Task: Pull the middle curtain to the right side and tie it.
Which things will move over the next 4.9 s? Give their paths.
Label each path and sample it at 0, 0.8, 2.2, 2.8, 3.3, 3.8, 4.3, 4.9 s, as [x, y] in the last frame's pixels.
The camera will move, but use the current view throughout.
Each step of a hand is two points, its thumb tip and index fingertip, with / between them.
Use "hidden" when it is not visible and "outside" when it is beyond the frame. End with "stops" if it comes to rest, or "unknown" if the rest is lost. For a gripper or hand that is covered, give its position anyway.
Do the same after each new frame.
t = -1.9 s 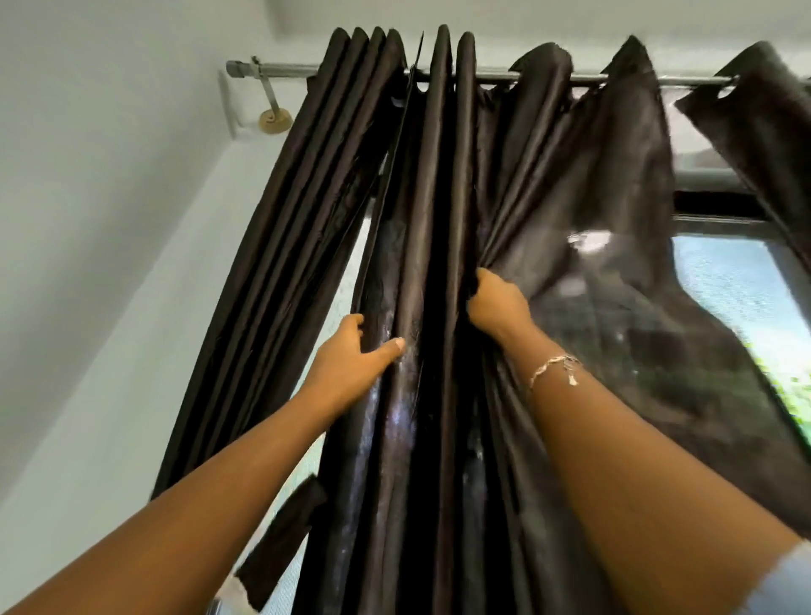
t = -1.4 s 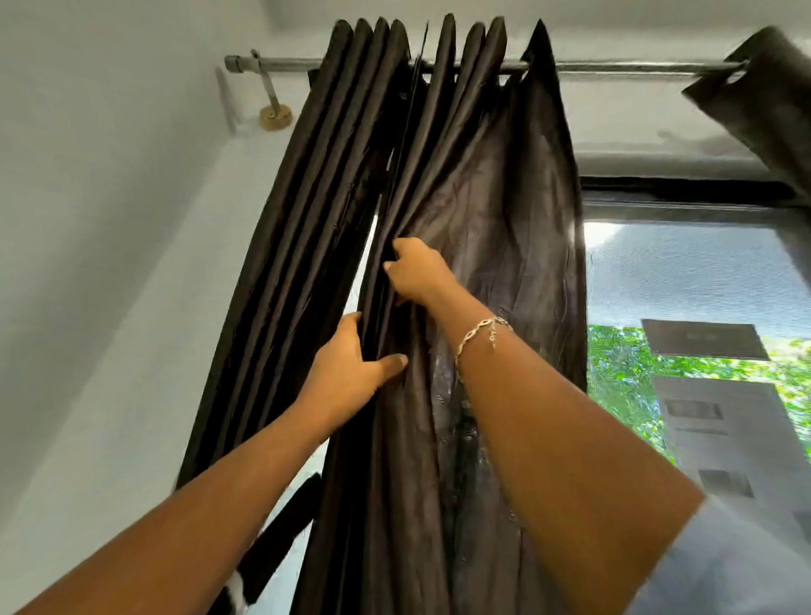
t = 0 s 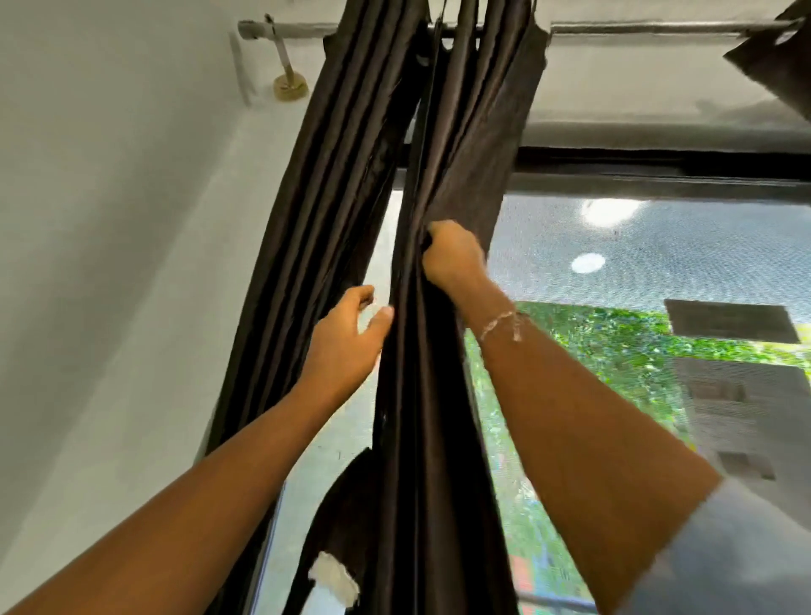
dark brown curtain: [431, 342] [445, 386] [440, 473] [431, 468] [438, 486] [444, 490] [444, 492] [450, 484]
left hand: [389, 304]/[374, 282] [396, 348]/[383, 324] [378, 542]/[341, 493] [343, 515]/[351, 466] [377, 501]/[383, 514] [366, 509]/[383, 497] [401, 504]/[389, 546] [388, 510]/[389, 550]
right hand: [435, 245]/[431, 245] [489, 304]/[481, 281] [388, 542]/[426, 462] [397, 605]/[400, 482] [352, 598]/[372, 499] [421, 592]/[443, 493] [347, 583]/[352, 524] outside/[477, 507]

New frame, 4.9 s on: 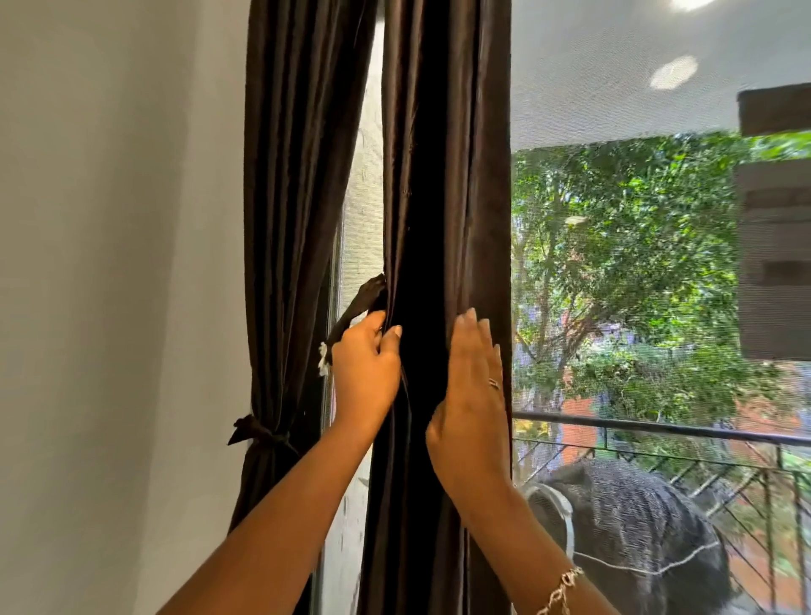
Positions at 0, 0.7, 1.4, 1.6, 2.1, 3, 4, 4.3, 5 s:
dark brown curtain: [441, 298] [446, 298] [436, 299] [436, 288] [435, 310] [433, 303] [396, 312] [398, 308] [405, 245]
brown fabric tie strap: [355, 308] [355, 308] [355, 308] [355, 308] [355, 308] [355, 308] [355, 308] [446, 352] [377, 289]
left hand: [393, 323]/[392, 347] [414, 313]/[417, 349] [414, 316]/[419, 350] [438, 301]/[402, 305] [432, 277]/[403, 315] [383, 261]/[376, 293] [390, 283]/[383, 289] [394, 285]/[393, 288] [388, 321]/[385, 291]
right hand: [450, 399]/[462, 311] [418, 379]/[409, 322] [425, 403]/[416, 327] [420, 406]/[404, 332] [423, 404]/[393, 340] [481, 269]/[450, 287] [451, 326]/[446, 280] [420, 319]/[416, 327] [417, 268]/[391, 288]

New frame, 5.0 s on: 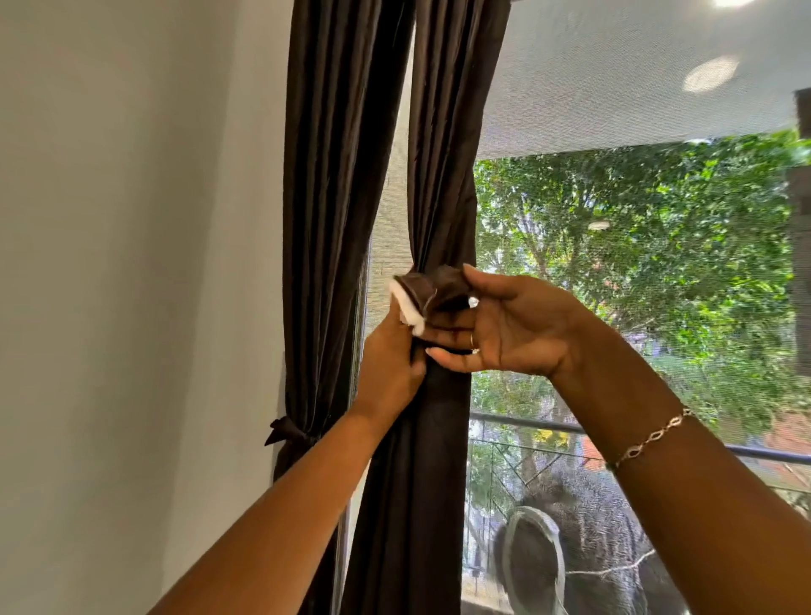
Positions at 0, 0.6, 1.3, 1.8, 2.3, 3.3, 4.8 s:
dark brown curtain: [441, 247] [459, 249] [477, 265] [465, 332] [452, 340] [481, 318] [490, 253]
brown fabric tie strap: [433, 292] [488, 334] [510, 307] [502, 264] [486, 276] [507, 286] [512, 287]
left hand: [423, 325]/[419, 294] [481, 314]/[485, 287] [461, 298]/[492, 287] [465, 289]/[470, 252] [479, 283]/[474, 260] [455, 282]/[465, 272] [501, 322]/[441, 235]
right hand: [455, 272]/[428, 291] [457, 290]/[451, 299] [496, 304]/[506, 320] [457, 225]/[485, 256] [483, 212]/[476, 238] [526, 296]/[537, 316] [479, 291]/[498, 271]

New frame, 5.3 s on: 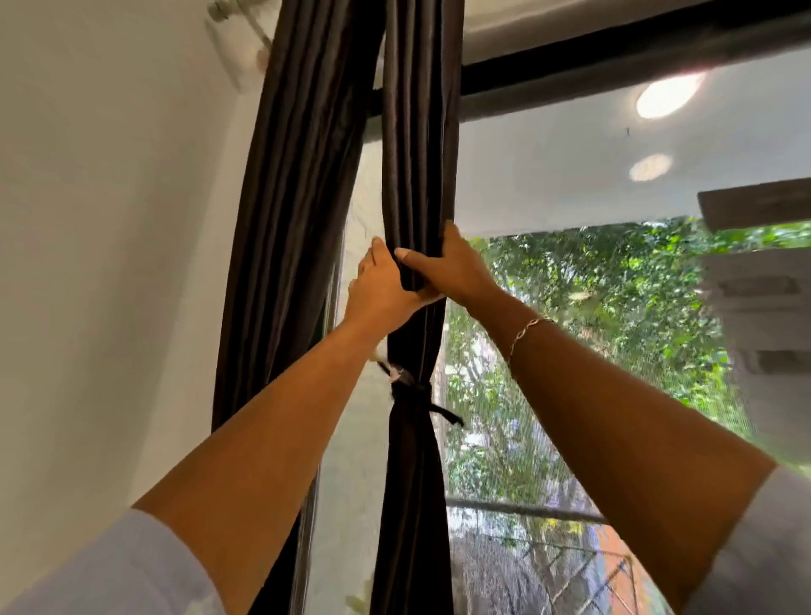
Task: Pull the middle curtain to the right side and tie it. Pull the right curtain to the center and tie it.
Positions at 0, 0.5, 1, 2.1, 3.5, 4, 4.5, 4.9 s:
dark brown curtain: [418, 317] [437, 161] [632, 137] [736, 229] [680, 188] stops
left hand: [441, 288]/[378, 233] [447, 250]/[449, 226] [680, 206]/[686, 152] outside/[794, 216] unknown
right hand: [395, 247]/[428, 228] [436, 188]/[444, 183] [670, 130]/[668, 124] outside unknown

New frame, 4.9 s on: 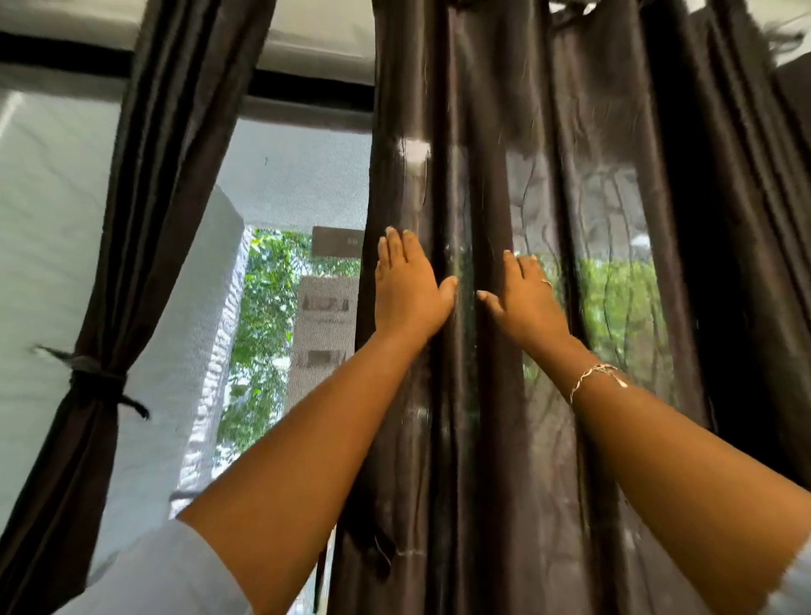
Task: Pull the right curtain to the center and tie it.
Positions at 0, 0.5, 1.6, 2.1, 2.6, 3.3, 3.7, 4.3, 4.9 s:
dark brown curtain: [513, 330] [505, 269] [423, 259] [427, 255] [392, 220] [437, 269] [448, 282] [380, 253] [390, 262]
left hand: [450, 274]/[400, 225] [375, 232]/[372, 221] [303, 174]/[283, 173] [296, 229]/[278, 212] [250, 231]/[249, 196] [352, 213]/[316, 225] [363, 243]/[334, 229] [323, 239]/[303, 209] [338, 237]/[311, 218]
right hand: [480, 290]/[510, 250] [515, 225]/[551, 200] [444, 159]/[480, 153] [468, 225]/[476, 219] [311, 182]/[312, 177] [445, 204]/[474, 186] [443, 222]/[475, 228] [366, 201]/[360, 196] [378, 193]/[389, 200]

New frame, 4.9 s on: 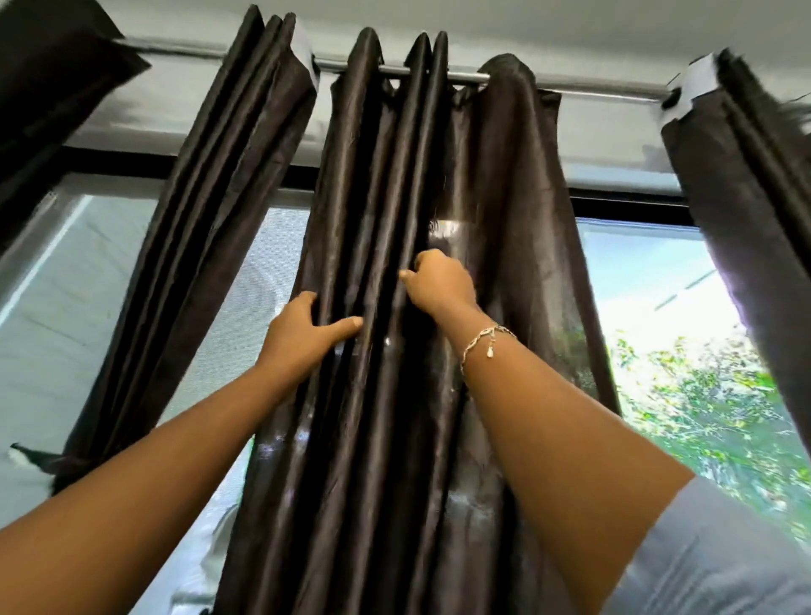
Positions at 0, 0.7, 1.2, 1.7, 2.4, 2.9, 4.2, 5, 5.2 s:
dark brown curtain: [418, 342] [447, 344] [301, 331] [338, 370] [307, 558] [333, 607] outside outside outside
left hand: [362, 318]/[334, 299] [331, 334]/[338, 324] [254, 306]/[277, 311] [281, 373]/[287, 351] [242, 535]/[261, 498] outside outside outside outside
right hand: [404, 271]/[416, 277] [557, 294]/[555, 284] [320, 239]/[319, 244] [396, 300]/[392, 301] [353, 444]/[318, 437] outside outside outside outside

